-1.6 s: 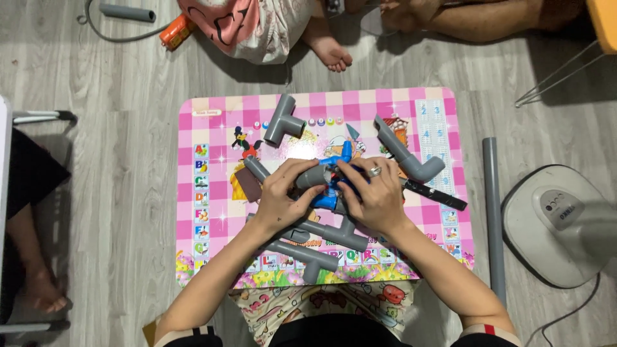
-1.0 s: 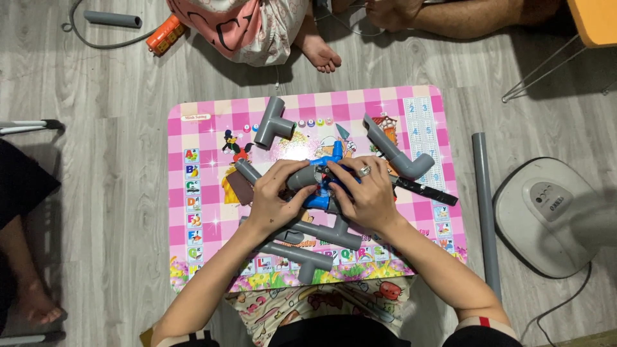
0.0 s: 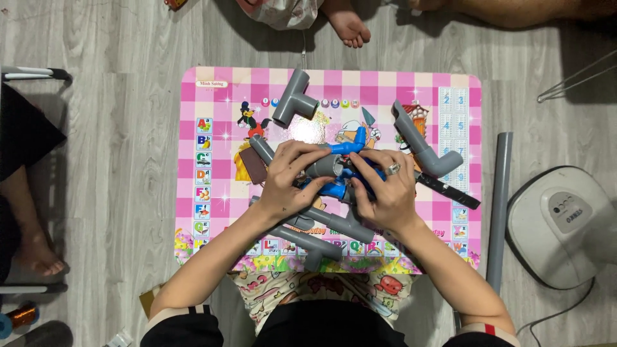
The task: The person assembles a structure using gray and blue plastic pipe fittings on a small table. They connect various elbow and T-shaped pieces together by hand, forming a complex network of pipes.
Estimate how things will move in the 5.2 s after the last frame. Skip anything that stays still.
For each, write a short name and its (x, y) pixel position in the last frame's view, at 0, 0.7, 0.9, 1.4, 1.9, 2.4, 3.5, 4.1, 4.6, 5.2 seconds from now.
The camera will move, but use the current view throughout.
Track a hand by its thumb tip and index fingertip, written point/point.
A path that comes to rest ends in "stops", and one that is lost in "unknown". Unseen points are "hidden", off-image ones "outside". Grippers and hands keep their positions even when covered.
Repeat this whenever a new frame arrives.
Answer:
gray pipe with wide socket end: (324, 167) (323, 166) (323, 162) (323, 159) (323, 163) (322, 160) (319, 158) (321, 162) (320, 163) (322, 154)
blue-handled cutting pliers: (362, 172) (361, 171) (360, 167) (360, 166) (359, 165) (360, 165) (360, 169) (359, 165) (357, 163) (363, 158)
left hand: (334, 174)/(330, 148) (334, 174)/(330, 150) (334, 170)/(330, 146) (333, 166)/(329, 143) (333, 170)/(331, 146) (330, 169)/(330, 140) (322, 168)/(329, 147) (328, 173)/(330, 147) (327, 172)/(328, 148) (325, 164)/(328, 140)
right hand: (351, 177)/(348, 151) (352, 170)/(349, 151) (350, 166)/(351, 148) (348, 166)/(349, 143) (346, 166)/(346, 146) (350, 168)/(348, 148) (355, 171)/(344, 149) (346, 170)/(343, 144) (348, 168)/(345, 146) (352, 163)/(349, 139)

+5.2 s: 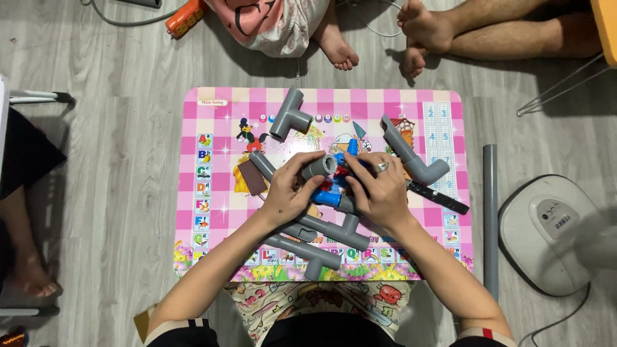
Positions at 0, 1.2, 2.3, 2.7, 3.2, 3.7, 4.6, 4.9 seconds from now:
left hand: (322, 177)/(323, 155) (326, 178)/(329, 158) (333, 183)/(329, 158) (329, 177)/(326, 157) (330, 176)/(327, 156) (331, 178)/(328, 158) (326, 176)/(328, 155) (318, 165)/(315, 144)
right hand: (346, 175)/(342, 153) (342, 176)/(340, 155) (345, 175)/(343, 155) (345, 176)/(341, 155) (343, 175)/(341, 156) (342, 177)/(340, 157) (344, 180)/(340, 162) (337, 181)/(336, 164)

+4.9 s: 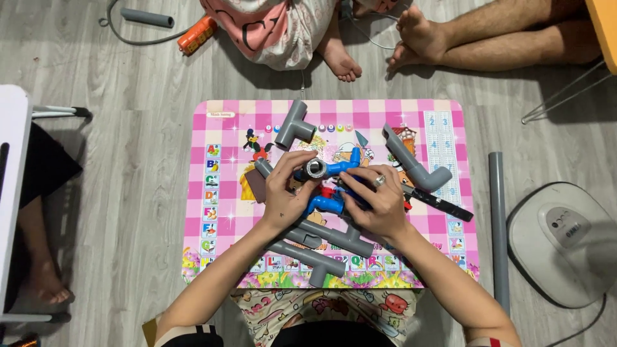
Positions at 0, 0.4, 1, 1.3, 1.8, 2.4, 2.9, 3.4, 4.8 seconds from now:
gray pipe with wide socket end: (310, 171) (316, 168) (317, 177) (319, 178) (318, 179) (317, 177) (320, 178) stops
left hand: (321, 174)/(317, 154) (322, 177)/(318, 157) (322, 182)/(326, 166) (324, 185)/(325, 169) (321, 185)/(324, 168) (316, 182)/(324, 163) (323, 186)/(326, 166) stops

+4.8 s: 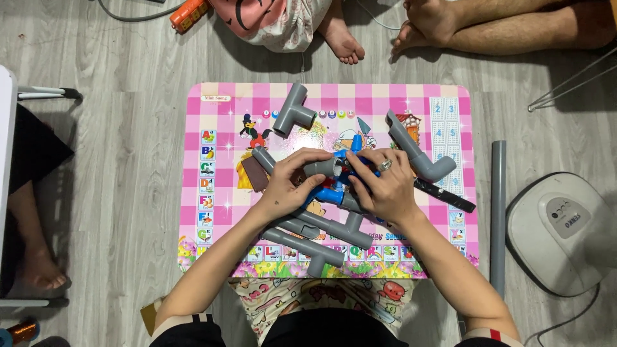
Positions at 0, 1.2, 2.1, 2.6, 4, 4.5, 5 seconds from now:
gray pipe with wide socket end: (323, 169) (321, 172) (327, 165) (291, 156) (303, 171) (293, 161) (320, 186)
left hand: (324, 175)/(329, 156) (324, 176)/(331, 160) (310, 156)/(332, 143) (320, 166)/(308, 143) (328, 172)/(321, 164) (321, 160)/(309, 152) (344, 188)/(344, 178)
right hand: (349, 173)/(345, 152) (352, 176)/(347, 155) (359, 179)/(348, 158) (361, 174)/(356, 153) (341, 182)/(337, 163) (342, 182)/(342, 167) (353, 179)/(347, 174)

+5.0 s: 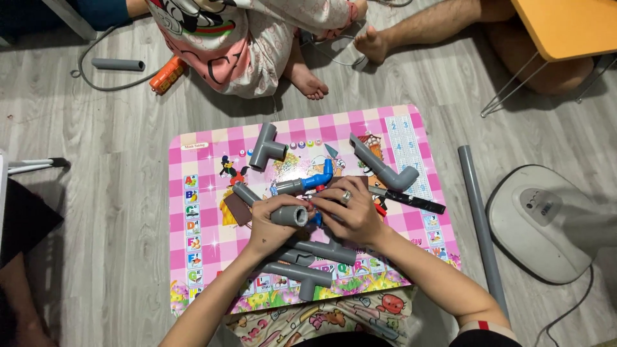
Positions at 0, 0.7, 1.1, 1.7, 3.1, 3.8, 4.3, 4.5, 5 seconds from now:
gray pipe with wide socket end: (289, 216) (287, 211) (290, 213) (291, 218) (293, 214) (263, 186) (265, 184) (268, 187) (273, 187)
left hand: (312, 214)/(311, 205) (311, 216)/(309, 205) (316, 222)/(311, 208) (314, 234)/(311, 217) (318, 228)/(314, 211) (293, 187)/(280, 177) (292, 184)/(281, 176) (296, 186)/(284, 178) (298, 187)/(287, 178)
right hand: (317, 204)/(310, 201) (318, 222)/(308, 214) (326, 220)/(316, 215) (321, 231)/(313, 228) (318, 225)/(319, 222) (321, 223)/(319, 218) (319, 217)/(322, 217) (316, 218)/(319, 216) (322, 221)/(321, 217)

